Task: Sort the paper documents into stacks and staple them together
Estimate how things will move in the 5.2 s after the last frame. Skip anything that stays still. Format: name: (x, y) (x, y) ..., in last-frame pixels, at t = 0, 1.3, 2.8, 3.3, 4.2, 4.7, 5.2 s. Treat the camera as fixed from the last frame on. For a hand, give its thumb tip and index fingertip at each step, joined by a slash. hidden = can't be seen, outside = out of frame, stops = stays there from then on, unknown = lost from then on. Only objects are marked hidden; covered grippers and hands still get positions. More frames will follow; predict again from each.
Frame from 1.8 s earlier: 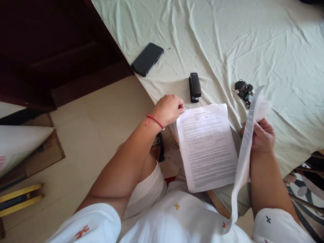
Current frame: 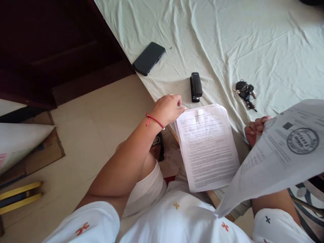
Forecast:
stack of white paper documents: (215, 150) (218, 147) (264, 170) (228, 153) (217, 149) stops
left hand: (184, 109)/(181, 109) (200, 112)/(194, 116) (184, 118)/(176, 112) (180, 118)/(179, 116) (188, 113)/(193, 115) (189, 118)/(198, 119) (188, 121)/(202, 115)
right hand: (270, 123)/(264, 123) (241, 124)/(243, 118) (283, 122)/(268, 130) (247, 125)/(249, 121) (236, 124)/(236, 115) (237, 124)/(238, 116) (237, 124)/(240, 117)

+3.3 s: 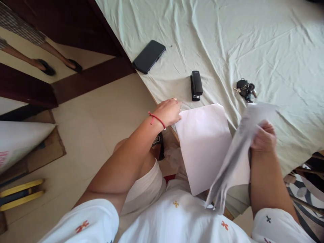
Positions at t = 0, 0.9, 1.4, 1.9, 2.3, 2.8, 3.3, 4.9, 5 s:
stack of white paper documents: (228, 152) (217, 148) (217, 148) (218, 148) (218, 148) (217, 145) (219, 143) stops
left hand: (180, 117)/(179, 114) (188, 112)/(193, 113) (189, 116)/(198, 117) (188, 119)/(202, 114) (191, 119)/(200, 115) (186, 114)/(193, 107) (184, 113)/(192, 107) stops
right hand: (247, 124)/(249, 120) (237, 123)/(237, 114) (237, 123)/(238, 115) stops

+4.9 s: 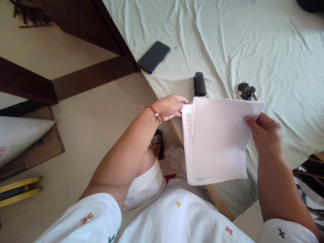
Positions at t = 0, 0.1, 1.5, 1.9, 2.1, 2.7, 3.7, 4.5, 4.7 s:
stack of white paper documents: (219, 140) (220, 140) (216, 144) (215, 144) (215, 144) (219, 148) (213, 144) (215, 138) (215, 130)
left hand: (186, 113)/(194, 107) (187, 112)/(193, 107) (185, 108)/(193, 108) (186, 112)/(193, 110) (187, 112)/(194, 110) (185, 111)/(192, 107) (191, 110)/(195, 109) (212, 103)/(210, 106) (220, 117)/(218, 119)

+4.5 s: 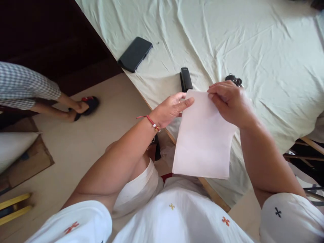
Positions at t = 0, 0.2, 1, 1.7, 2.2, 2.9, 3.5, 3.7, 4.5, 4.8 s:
stack of white paper documents: (204, 134) (203, 126) (221, 94) (241, 58) (215, 128) (213, 139) (215, 140) (211, 141) (209, 146) (210, 148)
left hand: (197, 99)/(197, 101) (206, 112)/(206, 114) (203, 98)/(203, 97) (201, 104)/(195, 105) (204, 107)/(203, 111) (193, 101)/(193, 102) (206, 111)/(205, 112) (209, 114)/(206, 114) (206, 115)/(205, 113) (207, 116)/(205, 115)
right hand: (211, 94)/(205, 98) (220, 88)/(215, 90) (245, 113)/(240, 102) (234, 111)/(235, 100) (231, 129)/(226, 131) (227, 133)/(225, 138) (229, 137)/(225, 139) (251, 122)/(254, 112) (201, 105)/(192, 104) (200, 105)/(193, 108)

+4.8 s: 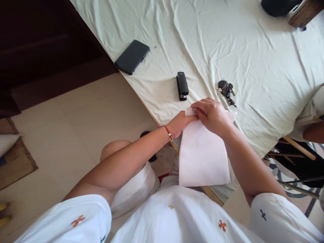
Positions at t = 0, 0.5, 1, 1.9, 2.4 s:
stack of white paper documents: (205, 147) (205, 143) (209, 138) (206, 131) (206, 129)
left hand: (202, 118)/(200, 117) (203, 112)/(201, 114) (202, 108)/(199, 109) (178, 91)/(187, 87) (179, 91)/(188, 91)
right hand: (196, 108)/(189, 110) (235, 106)/(239, 97) (228, 118)/(225, 119) (219, 108)/(219, 110) (220, 108)/(220, 110)

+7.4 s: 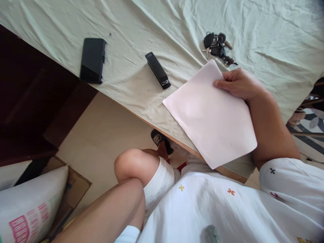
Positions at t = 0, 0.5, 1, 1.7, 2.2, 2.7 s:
stack of white paper documents: (213, 115) (212, 114) (207, 120) (212, 121) (211, 123) (219, 121)
right hand: (213, 87)/(215, 89) (217, 84)/(217, 78) (217, 77)/(223, 81) (228, 71)/(228, 67) unknown

